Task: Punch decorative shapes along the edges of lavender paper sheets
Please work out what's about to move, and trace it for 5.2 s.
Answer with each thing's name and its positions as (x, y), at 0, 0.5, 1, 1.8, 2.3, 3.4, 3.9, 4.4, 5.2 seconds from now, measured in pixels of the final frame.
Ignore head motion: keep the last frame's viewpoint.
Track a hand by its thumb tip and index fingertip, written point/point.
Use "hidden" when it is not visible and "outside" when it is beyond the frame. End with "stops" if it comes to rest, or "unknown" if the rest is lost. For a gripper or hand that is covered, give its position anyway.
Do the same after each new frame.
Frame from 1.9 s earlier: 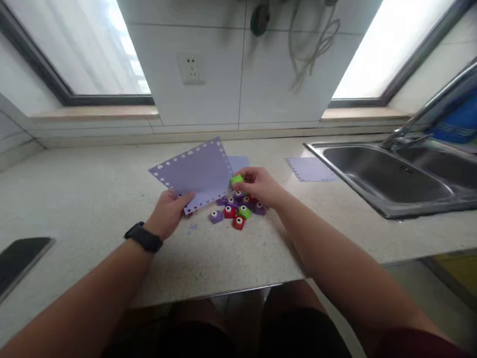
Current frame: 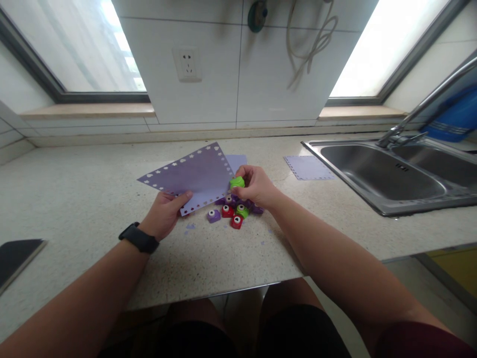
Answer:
lavender sheet with punched edges: (194, 177) (193, 173) (192, 170) (184, 164) (178, 163) (182, 165) (188, 168) (196, 173) (211, 181)
small green craft punch: (237, 184) (236, 183) (242, 170) (241, 169) (235, 176) hidden hidden hidden hidden
right hand: (230, 192)/(238, 181) (229, 189)/(237, 180) (239, 171)/(241, 169) (237, 169)/(238, 168) (232, 177)/(233, 173) (237, 179)/(233, 177) (237, 178)/(233, 174) (243, 167)/(235, 176) (237, 176)/(236, 164)

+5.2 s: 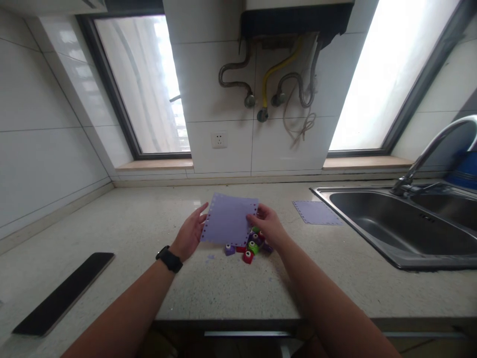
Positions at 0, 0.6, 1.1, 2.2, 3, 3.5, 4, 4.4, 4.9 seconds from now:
lavender sheet with punched edges: (229, 220) (233, 214) (233, 210) (234, 210) (242, 233) (249, 231) (256, 246) (252, 239) (228, 221)
left hand: (203, 212)/(208, 203) (214, 220)/(212, 217) (216, 221)/(215, 219) (214, 222)/(214, 221) (222, 233)/(223, 237) (227, 237)/(229, 239) (231, 242)/(233, 236) (229, 240)/(226, 231) (213, 235)/(205, 223)
right hand: (247, 217)/(247, 207) (248, 216)/(249, 211) (250, 213)/(251, 211) (252, 213)/(254, 211) (258, 225)/(260, 224) (270, 231)/(270, 231) (283, 248)/(278, 239) (284, 243)/(282, 228) (279, 244)/(276, 241)

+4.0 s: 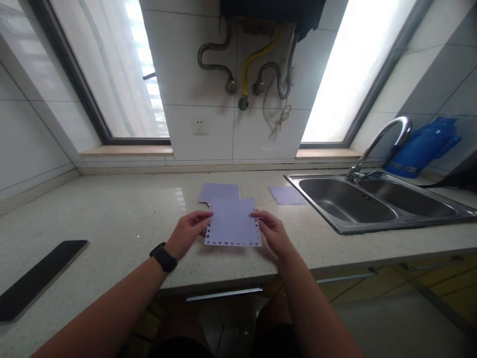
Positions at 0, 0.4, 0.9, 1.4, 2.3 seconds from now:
lavender sheet with punched edges: (233, 222) (229, 217) (209, 203) (202, 198) (239, 211)
left hand: (210, 219)/(213, 215) (209, 218)/(207, 211) (194, 216)/(186, 206) (195, 216)/(185, 206) (231, 235)/(226, 223)
right hand: (255, 222)/(252, 216) (257, 218)/(256, 206) (252, 220)/(251, 218) stops

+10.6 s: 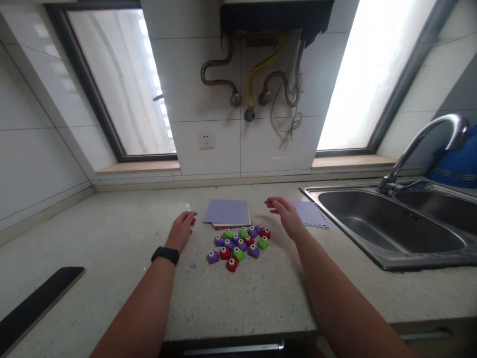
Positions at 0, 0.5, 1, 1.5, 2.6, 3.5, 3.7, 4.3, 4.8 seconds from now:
bunch of colourful craft punches: (239, 245) (239, 245) (237, 245) (235, 246) (234, 244) (232, 241) stops
left hand: (195, 209)/(199, 212) (215, 251)/(217, 226) (217, 273)/(226, 230) (219, 263)/(227, 227) (228, 264)/(235, 230) (228, 257)/(232, 227) (223, 237)/(223, 220) (208, 214)/(214, 216) (207, 207)/(218, 216)
right hand: (273, 198)/(266, 199) (256, 237)/(252, 218) (261, 263)/(249, 224) (250, 262)/(245, 221) (242, 265)/(242, 221) (239, 255)/(236, 226) (240, 243)/(239, 222) (248, 220)/(244, 219) (247, 214)/(245, 215)

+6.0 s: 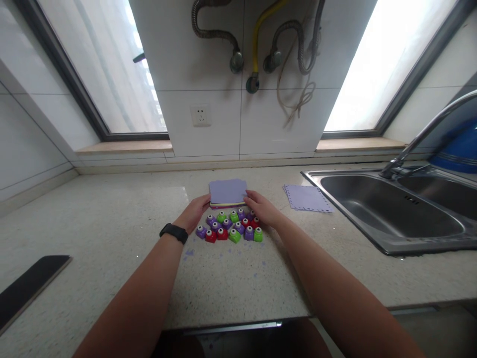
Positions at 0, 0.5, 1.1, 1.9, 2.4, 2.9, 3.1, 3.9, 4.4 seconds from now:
plain lavender paper sheet: (227, 192) (228, 192) (229, 192) (229, 192) (229, 192) (229, 192) (230, 193) (238, 196) (237, 196)
left hand: (215, 195)/(221, 197) (211, 198)/(218, 204) (209, 198)/(216, 207) unknown
right hand: (244, 198)/(244, 191) (244, 202)/(238, 204) (243, 203)/(237, 207) (240, 204)/(237, 205) (246, 202)/(242, 200) (250, 195)/(246, 204) (256, 189)/(247, 203) (260, 193)/(265, 190) (257, 201)/(258, 198)

